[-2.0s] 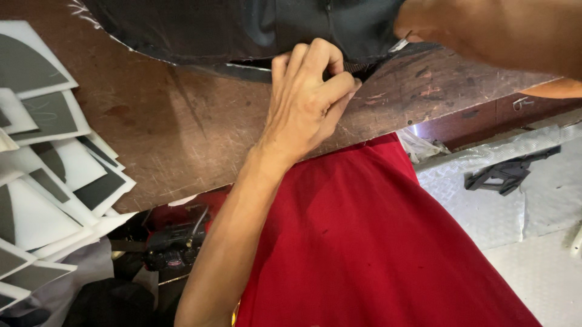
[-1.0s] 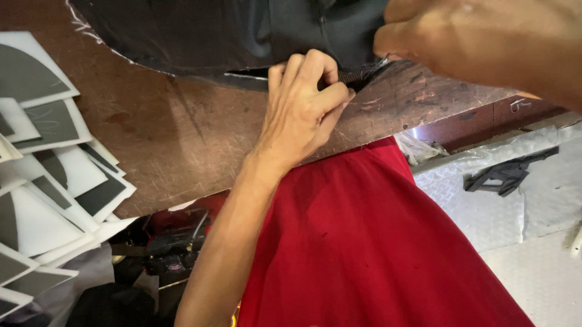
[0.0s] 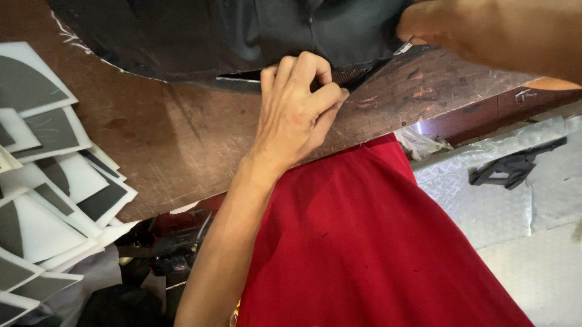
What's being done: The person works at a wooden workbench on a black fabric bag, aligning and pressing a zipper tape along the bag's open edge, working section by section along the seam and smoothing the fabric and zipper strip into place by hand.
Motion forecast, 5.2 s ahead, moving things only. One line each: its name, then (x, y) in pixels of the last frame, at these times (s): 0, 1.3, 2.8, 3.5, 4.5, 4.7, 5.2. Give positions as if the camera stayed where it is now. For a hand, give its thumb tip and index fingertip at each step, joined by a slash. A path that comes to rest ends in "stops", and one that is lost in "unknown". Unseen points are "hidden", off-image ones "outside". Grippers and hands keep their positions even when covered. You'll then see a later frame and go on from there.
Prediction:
razor blade: (404, 48) (407, 49) (397, 55) (396, 57) (416, 50) (403, 57) (417, 51)
left hand: (340, 102)/(342, 98) (371, 80)/(373, 71) (372, 89)/(369, 88) (366, 95)/(368, 92) stops
right hand: (378, 44)/(376, 34) (386, 48)/(380, 34) (372, 47)/(398, 37) (384, 49)/(407, 42) (397, 49)/(404, 42) (391, 52)/(396, 41) (393, 52)/(393, 38)

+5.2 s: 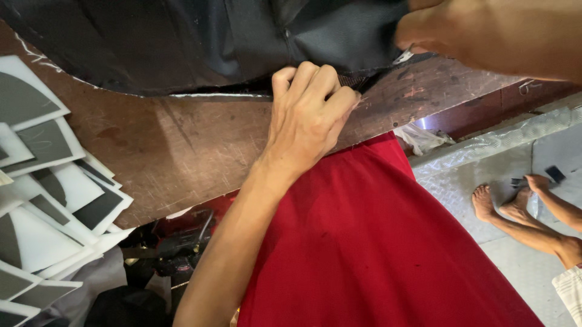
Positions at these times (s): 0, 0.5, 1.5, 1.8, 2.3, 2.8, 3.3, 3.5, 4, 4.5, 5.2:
black fabric bag: (206, 44) (206, 45) (204, 44) (207, 46) (205, 46) (204, 46) (204, 42) (203, 43) (215, 44) (212, 50) (225, 53)
razor blade: (404, 56) (406, 56) (380, 62) (401, 56) (387, 61) (390, 63) (409, 56) (390, 64) (421, 58) (393, 69) hidden
left hand: (353, 100)/(351, 100) (352, 100)/(352, 101) (351, 100)/(351, 100) (350, 102)/(351, 104) (351, 101)/(351, 104) (352, 100)/(351, 104) (350, 103)/(350, 104) (351, 103)/(352, 101) (359, 92)/(363, 80) (373, 91)/(380, 87) (378, 92)/(373, 99)
right hand: (377, 58)/(378, 43) (374, 58)/(370, 45) (368, 59)/(391, 48) (379, 59)/(380, 47) (372, 61)/(372, 46) (391, 52)/(401, 46) (405, 50)/(405, 41) (409, 50)/(411, 47) (412, 58)/(410, 42) (401, 70)/(397, 57) (415, 75)/(404, 60)

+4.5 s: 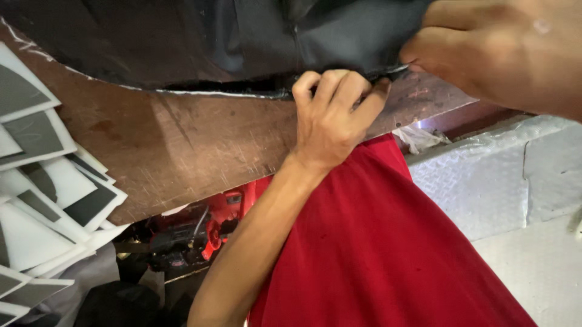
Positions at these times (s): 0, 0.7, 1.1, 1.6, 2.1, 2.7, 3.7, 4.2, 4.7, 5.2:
black fabric bag: (211, 43) (225, 46) (226, 48) (220, 42) (217, 40) (218, 43) (220, 42) (217, 41) (213, 40) (218, 36)
razor blade: (400, 68) hidden hidden hidden hidden (410, 61) (421, 49) (411, 57) (419, 56) (427, 55)
left hand: (379, 90)/(386, 87) (383, 91)/(378, 99) (382, 94)/(376, 99) stops
right hand: (409, 70)/(405, 55) (423, 74)/(411, 58) (438, 62)/(406, 55) (450, 60)/(416, 55) (444, 67)/(410, 55) (436, 41)/(410, 44) (405, 53)/(403, 41) (417, 42)/(423, 34) (435, 47)/(417, 47) (453, 44)/(422, 40)

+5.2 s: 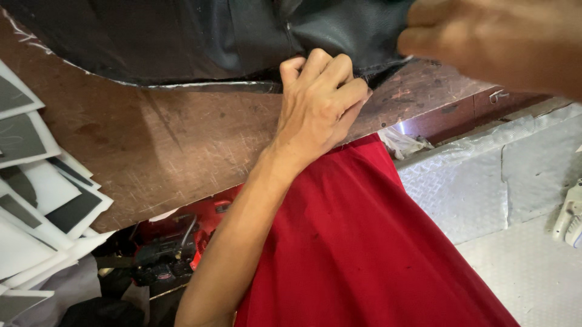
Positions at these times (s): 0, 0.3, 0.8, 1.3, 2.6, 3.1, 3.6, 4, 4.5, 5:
black fabric bag: (211, 39) (223, 36) (249, 39) (347, 24) (358, 32) (352, 36) stops
razor blade: (406, 59) (441, 43) (453, 50) (439, 14) (406, 49) (405, 51) (411, 46) (424, 40) (404, 49) (405, 54)
left hand: (363, 97)/(359, 100) (367, 93)/(371, 78) (392, 76)/(395, 61) (399, 75)/(391, 55) (397, 67)/(394, 72) (393, 70)/(391, 72) (393, 71)/(388, 78) (396, 72)/(390, 79) (395, 72)/(391, 76) (393, 77)/(396, 68)
right hand: (429, 49)/(402, 45) (440, 42)/(441, 34) (467, 55)/(473, 42) (451, 14)/(462, 1) (425, 41)/(435, 24) (414, 40)/(438, 13) (426, 42)/(441, 24) (448, 48)/(451, 28) (439, 37)/(458, 17) (465, 58)/(464, 33)

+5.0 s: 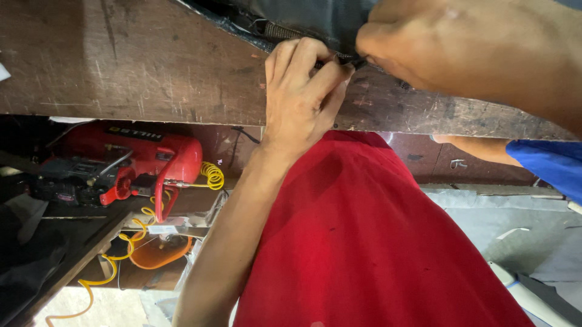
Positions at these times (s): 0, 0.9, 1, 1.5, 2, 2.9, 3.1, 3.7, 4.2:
black fabric bag: (323, 18) (340, 20) (342, 18) (340, 18) (343, 18) (344, 18) (344, 19) (345, 19) (346, 24)
razor blade: (362, 60) (384, 54) (381, 55) (379, 53) (385, 55) (397, 59) (395, 57) (403, 54) (378, 62)
left hand: (346, 79)/(349, 69) (361, 78)/(358, 71) (361, 76)/(357, 69) (359, 72)/(354, 70) (356, 77)/(357, 70) (350, 81)/(356, 72) stops
right hand: (411, 88)/(415, 60) (395, 53)/(397, 39) (394, 57)/(396, 44) (394, 57)/(400, 41) (413, 77)/(416, 50) (414, 85)/(412, 52) (421, 93)/(417, 49) (414, 57)/(419, 45) (416, 104)/(407, 57)

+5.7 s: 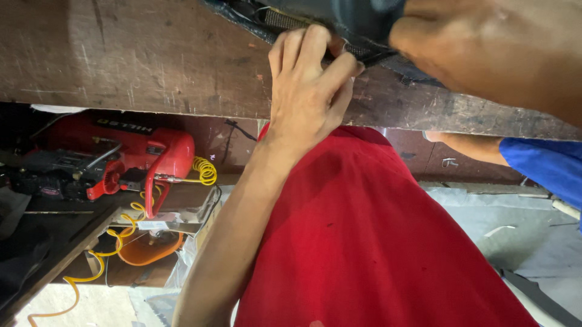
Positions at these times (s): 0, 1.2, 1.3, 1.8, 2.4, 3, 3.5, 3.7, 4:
black fabric bag: (350, 18) (341, 11) (344, 11) (375, 10) (377, 14) (367, 31) (374, 35) (359, 29) (355, 18)
razor blade: hidden hidden (395, 35) outside outside (401, 52) (407, 51) (394, 49) (412, 48)
left hand: (349, 79)/(356, 67) (346, 80)/(357, 63) (348, 79)/(357, 61) (376, 68)/(372, 116) (384, 55)/(392, 67) (381, 57)/(391, 80) (382, 53)/(391, 79) (379, 55)/(390, 76) (374, 60)/(382, 82)
right hand: (431, 105)/(428, 52) (409, 60)/(418, 40) (404, 47)/(407, 30) outside outside (405, 72)/(411, 48) (404, 93)/(396, 41) (407, 79)/(401, 46) (421, 64)/(437, 48)

